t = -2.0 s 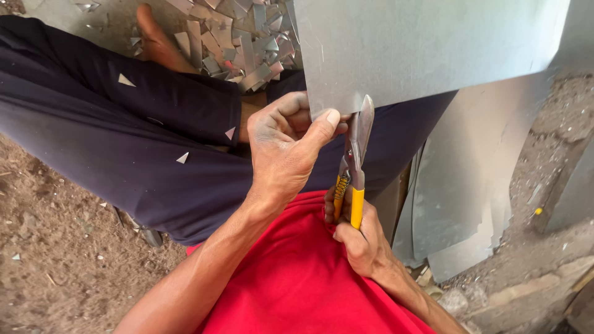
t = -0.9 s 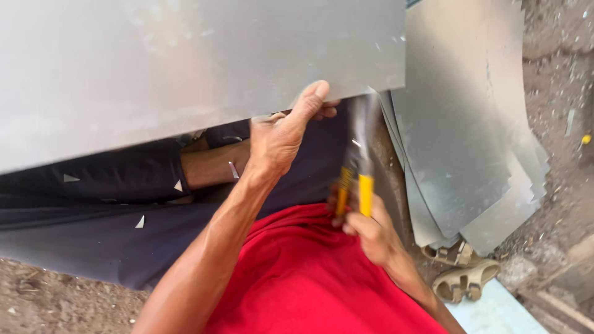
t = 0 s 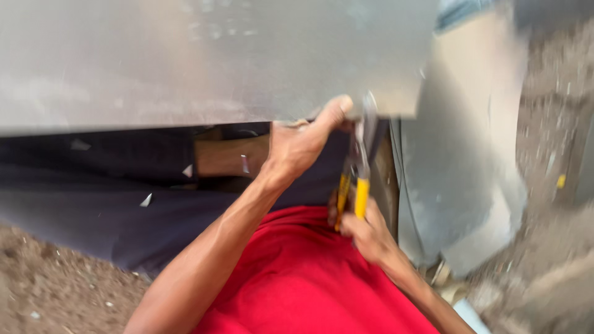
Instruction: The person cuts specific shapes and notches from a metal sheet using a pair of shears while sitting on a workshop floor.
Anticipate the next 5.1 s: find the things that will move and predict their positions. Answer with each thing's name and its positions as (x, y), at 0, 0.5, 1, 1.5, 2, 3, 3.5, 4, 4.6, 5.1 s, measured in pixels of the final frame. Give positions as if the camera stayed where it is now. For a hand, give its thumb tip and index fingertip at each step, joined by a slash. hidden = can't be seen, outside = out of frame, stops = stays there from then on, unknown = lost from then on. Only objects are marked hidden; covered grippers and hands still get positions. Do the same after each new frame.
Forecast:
yellow-handled metal shears: (358, 162) (292, 195) (292, 195) (297, 189) (302, 181) (360, 155) (365, 133) (364, 144) (337, 154) (336, 157)
galvanized metal sheet: (213, 60) (183, 70) (192, 83) (202, 80) (186, 64) (175, 30) (210, 54) (197, 56) (166, 57) (158, 62)
left hand: (344, 104)/(341, 101) (195, 182)/(202, 174) (198, 187)/(205, 184) (223, 185)/(229, 185) (237, 188)/(234, 190) (329, 96)/(330, 89) (355, 98)/(350, 87) (349, 99)/(345, 91) (322, 113)/(316, 99) (332, 114)/(305, 96)
right hand: (345, 219)/(336, 210) (327, 254)/(294, 213) (325, 242)/(309, 224) (328, 224)/(324, 216) (347, 217)/(343, 216) (342, 218)/(325, 185) (349, 195)/(336, 166) (349, 208)/(336, 194) (333, 221)/(320, 190) (333, 212)/(325, 204)

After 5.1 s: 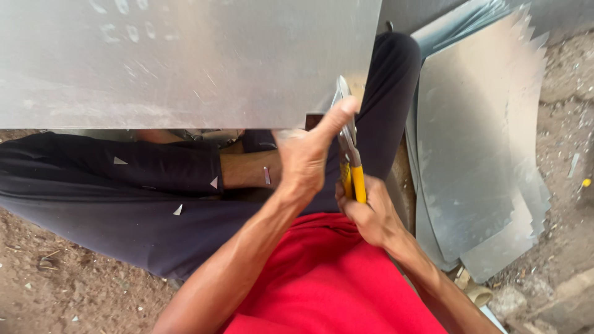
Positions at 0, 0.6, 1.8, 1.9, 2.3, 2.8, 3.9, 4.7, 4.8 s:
yellow-handled metal shears: (351, 150) (362, 173) (371, 168) (362, 173) (293, 181) (304, 173) (219, 183) (286, 164) (328, 149)
galvanized metal sheet: (186, 61) (155, 37) (191, 44) (182, 51) (136, 75) (133, 71) (80, 54) (130, 86) (130, 69)
left hand: (350, 106)/(322, 90) (351, 121)/(323, 92) (235, 121)/(251, 137) (185, 133)/(207, 142) (188, 186)/(179, 153) (202, 191)/(187, 164) (109, 182)/(87, 149) (131, 140)/(173, 166) (204, 119)/(238, 143)
right hand: (349, 204)/(341, 197) (372, 218)/(370, 213) (392, 205)/(394, 203) (389, 211)/(384, 202) (329, 233)/(311, 202) (330, 203)/(336, 200) (252, 232)/(238, 211) (329, 203)/(312, 197) (340, 210)/(331, 191)

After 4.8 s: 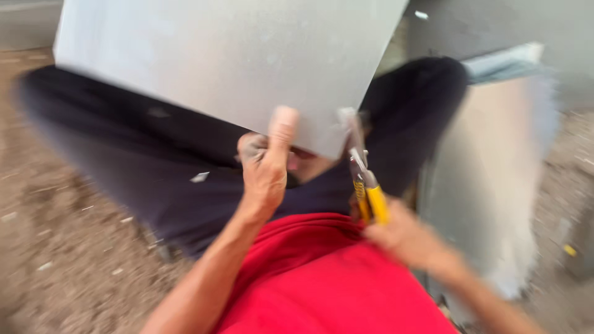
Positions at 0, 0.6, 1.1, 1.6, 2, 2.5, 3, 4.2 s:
yellow-handled metal shears: (363, 172) (369, 172) (377, 174) (384, 187) (389, 182) (389, 176) (355, 200) (320, 185)
galvanized metal sheet: (232, 56) (222, 88) (223, 84) (216, 60) (247, 76) (244, 84) (236, 79) (295, 43)
left hand: (282, 116)/(300, 145) (356, 122)/(356, 119) (359, 123)/(358, 120) (351, 123)/(375, 114) (369, 134)/(363, 129) (386, 136)/(380, 128) (323, 129)/(318, 124) (241, 169)/(247, 156)
right hand: (366, 229)/(357, 210) (363, 233)/(350, 186) (373, 204)/(374, 191) (370, 225)/(367, 220) (368, 234)/(354, 211) (372, 216)/(364, 210) (357, 247)/(342, 229) (338, 219)/(337, 216)

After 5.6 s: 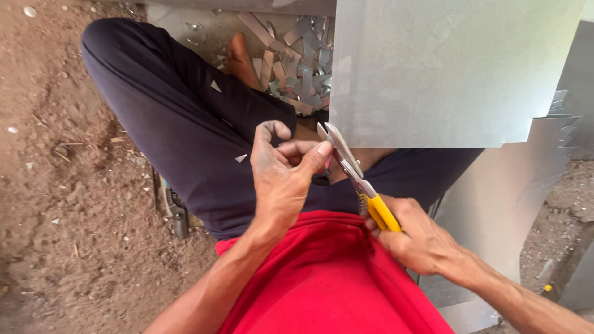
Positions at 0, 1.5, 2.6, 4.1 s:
yellow-handled metal shears: (362, 184) (386, 187) (311, 135) (400, 172)
galvanized metal sheet: (450, 72) (495, 223) stops
galvanized metal sheet: hidden outside outside (470, 72)
left hand: (324, 143)/(291, 132) outside (201, 147)/(181, 145) (372, 104)/(374, 99)
right hand: (382, 232)/(373, 219) (394, 229)/(388, 225) (351, 164)/(332, 143) (411, 218)/(401, 203)

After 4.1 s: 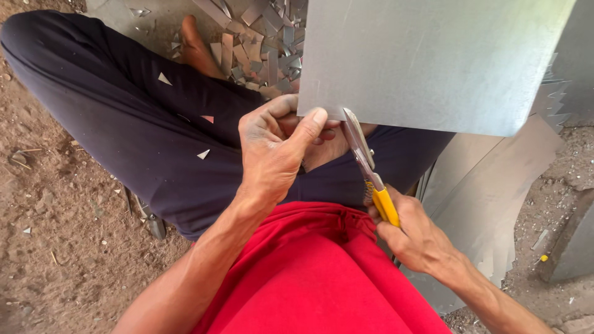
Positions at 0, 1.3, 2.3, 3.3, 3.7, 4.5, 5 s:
yellow-handled metal shears: (370, 174) (418, 190) (350, 178) (353, 178) (361, 175) (404, 221) (424, 193)
galvanized metal sheet: (432, 63) (353, 56) (361, 48) (347, 49) (358, 35) (346, 15) (359, 26)
left hand: (321, 112)/(325, 105) (440, 136)/(435, 131) (316, 142)/(301, 93) (333, 143)/(326, 120) (350, 143)/(340, 126) (339, 122)/(340, 112) (445, 145)/(442, 138)
right hand: (382, 224)/(374, 207) (395, 235)/(388, 223) (373, 239)/(347, 184) (366, 227)/(366, 218) (382, 221)/(383, 221) (383, 245)/(380, 241) (395, 237)/(393, 197)

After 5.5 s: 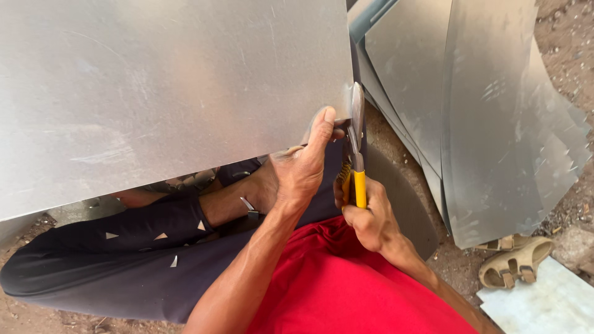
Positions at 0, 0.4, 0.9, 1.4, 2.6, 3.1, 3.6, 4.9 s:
yellow-handled metal shears: (355, 156) (360, 168) (346, 171) (337, 174) (270, 175) (318, 175) (322, 173) (335, 159)
galvanized metal sheet: (176, 88) (139, 89) (137, 78) (71, 97) (112, 143) (164, 128) (174, 133) (127, 131)
left hand: (329, 119)/(330, 112) (301, 151)/(303, 141) (281, 145)/(271, 129) (107, 215)/(135, 198) (123, 189)/(160, 201) (263, 129)/(270, 123) (274, 135)/(277, 130) (168, 184)/(172, 174)
right hand: (350, 210)/(338, 194) (391, 202)/(391, 189) (358, 213)/(353, 208) (337, 216)/(330, 213) (301, 207)/(293, 198) (322, 233)/(302, 194) (324, 220)/(311, 206) (370, 177)/(369, 163)

